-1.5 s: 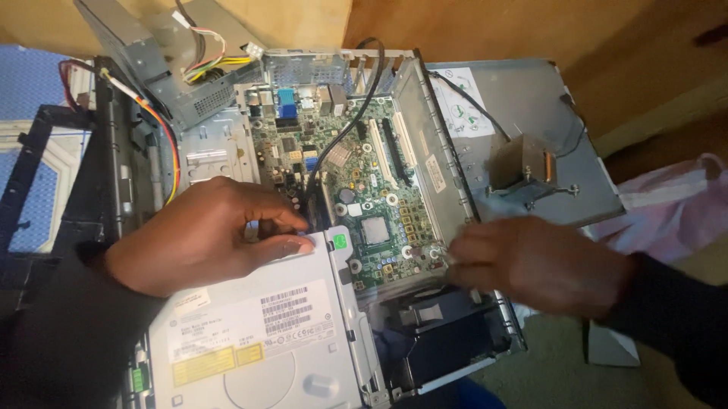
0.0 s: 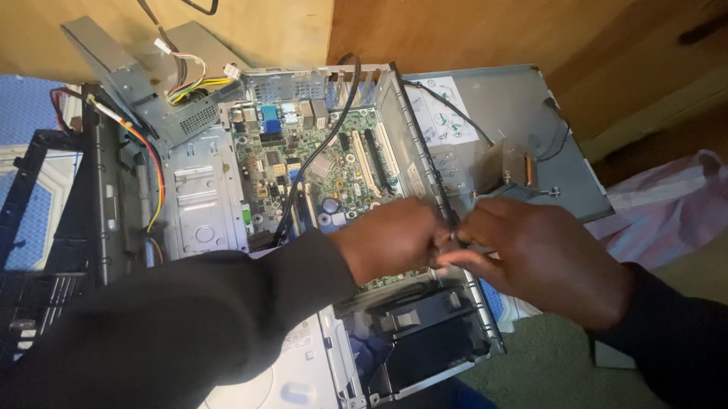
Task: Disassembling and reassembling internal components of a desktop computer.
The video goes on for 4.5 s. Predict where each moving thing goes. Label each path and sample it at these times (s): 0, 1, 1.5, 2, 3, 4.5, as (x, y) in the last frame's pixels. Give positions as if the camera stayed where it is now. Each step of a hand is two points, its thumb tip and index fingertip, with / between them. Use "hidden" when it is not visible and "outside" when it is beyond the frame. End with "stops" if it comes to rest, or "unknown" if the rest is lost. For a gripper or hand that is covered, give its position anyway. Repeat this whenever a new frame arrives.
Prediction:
screwdriver with clear handle: (446, 247) (449, 256) (446, 267) (452, 257) (442, 240) (420, 179)
left hand: (451, 260)/(439, 258) (441, 264)/(434, 257) (447, 263)/(437, 255) (448, 271)/(429, 264) (440, 255)/(434, 251) (407, 201)/(406, 178)
right hand: (457, 271)/(462, 245) (469, 268)/(450, 254) (453, 289)/(434, 262) (461, 285)/(443, 252) (465, 262)/(456, 228) (408, 261)/(411, 254)

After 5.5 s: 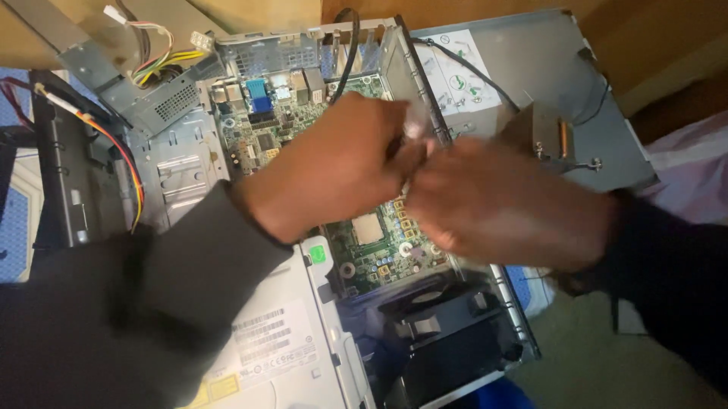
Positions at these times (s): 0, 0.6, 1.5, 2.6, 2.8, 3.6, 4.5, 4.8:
screwdriver with clear handle: (411, 139) (364, 79) (350, 68) (342, 70) (347, 68) (254, 287) (427, 265) (445, 262)
left hand: (428, 143)/(416, 147) (395, 100)/(364, 126) (387, 92)/(359, 109) (376, 92)/(340, 132) (380, 90)/(344, 129) (291, 279)/(284, 263) (321, 344)/(255, 259) (390, 397)/(271, 280)
right hand: (437, 221)/(434, 214) (487, 135)/(499, 139) (465, 112)/(466, 102) (387, 285)/(374, 262) (387, 287)/(375, 267) (329, 286)/(320, 243) (421, 292)/(413, 261) (435, 277)/(428, 253)

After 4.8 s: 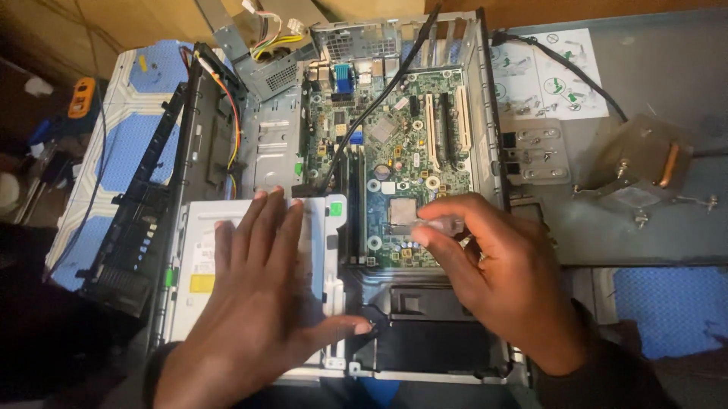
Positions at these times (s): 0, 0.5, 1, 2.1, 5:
screwdriver with clear handle: (438, 227) (441, 225) (433, 231) (438, 228) (371, 247)
optical drive in hinged metal cage: (256, 284) (256, 284) (256, 284) (262, 270) (95, 332)
left hand: (362, 334)/(292, 200) (345, 313)/(286, 216) (349, 308)/(300, 213) (326, 231)/(325, 178) (261, 400)/(273, 392)
right hand: (420, 235)/(427, 216) (416, 237)/(428, 214) (411, 245)/(425, 222) (418, 236)/(424, 217) (371, 262)/(366, 239)

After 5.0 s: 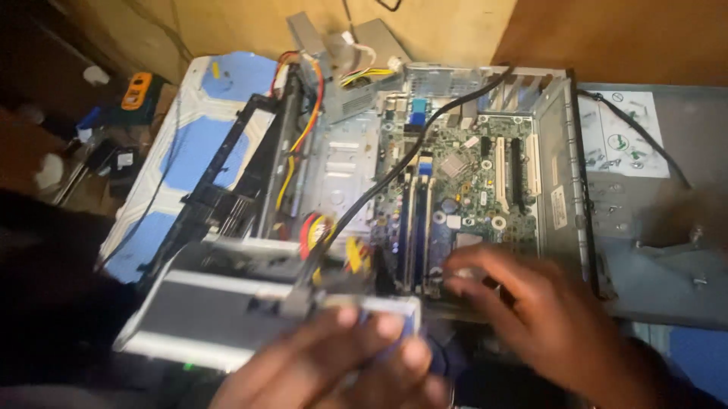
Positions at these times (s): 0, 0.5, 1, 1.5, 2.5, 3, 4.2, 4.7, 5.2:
screwdriver with clear handle: (461, 275) hidden hidden hidden (543, 369) outside (435, 297) (381, 244) hidden
optical drive in hinged metal cage: (262, 318) outside (328, 325) (341, 308) (327, 311) (291, 288) (271, 312) (270, 307) (268, 304)
open desktop computer case with motherboard: (404, 216) (404, 216) (411, 230) (410, 228) (407, 228) (412, 226) (396, 250) (395, 243) (393, 245)
left hand: (402, 387)/(432, 375) (204, 355)/(154, 290) (232, 333)/(248, 260) (285, 330)/(277, 277) (248, 352)/(270, 345) (226, 335)/(255, 338) (192, 344)/(230, 323) (196, 325)/(228, 318) (191, 329)/(228, 319)
right hand: (461, 288)/(455, 268) (461, 333)/(442, 282) (454, 343)/(436, 302) (414, 375)/(427, 333) (549, 390)/(559, 384) outside (436, 309)/(427, 292) (373, 257)/(378, 249) (375, 265)/(372, 255)

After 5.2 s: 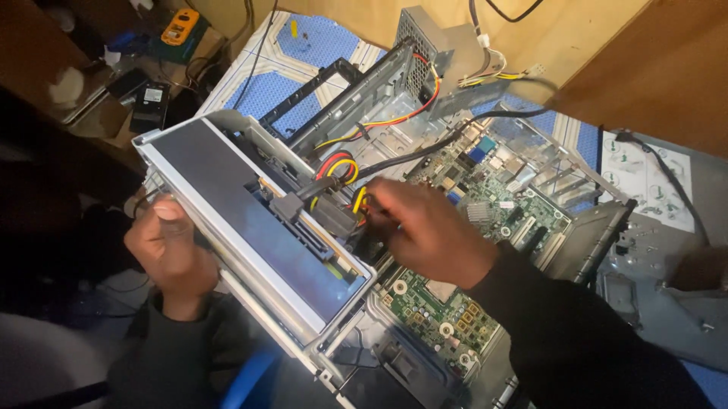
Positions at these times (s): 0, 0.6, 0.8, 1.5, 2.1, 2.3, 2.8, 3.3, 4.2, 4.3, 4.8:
right hand: (377, 225)/(377, 214) (345, 246)/(356, 231) (345, 249)/(357, 233) (376, 266)/(351, 248) (346, 244)/(365, 243) (345, 243)/(364, 245) (360, 238)/(373, 221) (359, 232)/(362, 215) (362, 240)/(369, 223) (362, 242)/(372, 225) (347, 249)/(373, 241)

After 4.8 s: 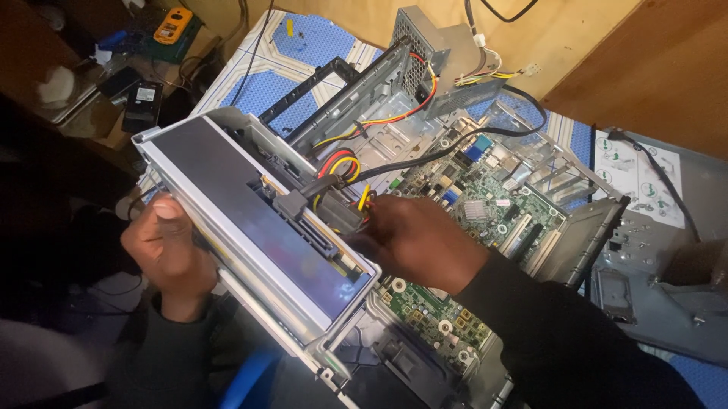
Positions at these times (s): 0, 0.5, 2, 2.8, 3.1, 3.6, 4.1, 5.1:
left hand: (169, 209)/(206, 220) (166, 210)/(205, 218) (167, 211)/(194, 236) (163, 208)/(197, 228) (164, 207)/(203, 220) (166, 208)/(202, 218) (167, 207)/(204, 224) (165, 206)/(199, 229)
right hand: (353, 244)/(377, 236) (354, 249)/(374, 249) (358, 245)/(380, 234) (353, 241)/(360, 235) (353, 242)/(367, 228) (379, 244)/(357, 236) (351, 240)/(350, 229) (354, 242)/(353, 236)

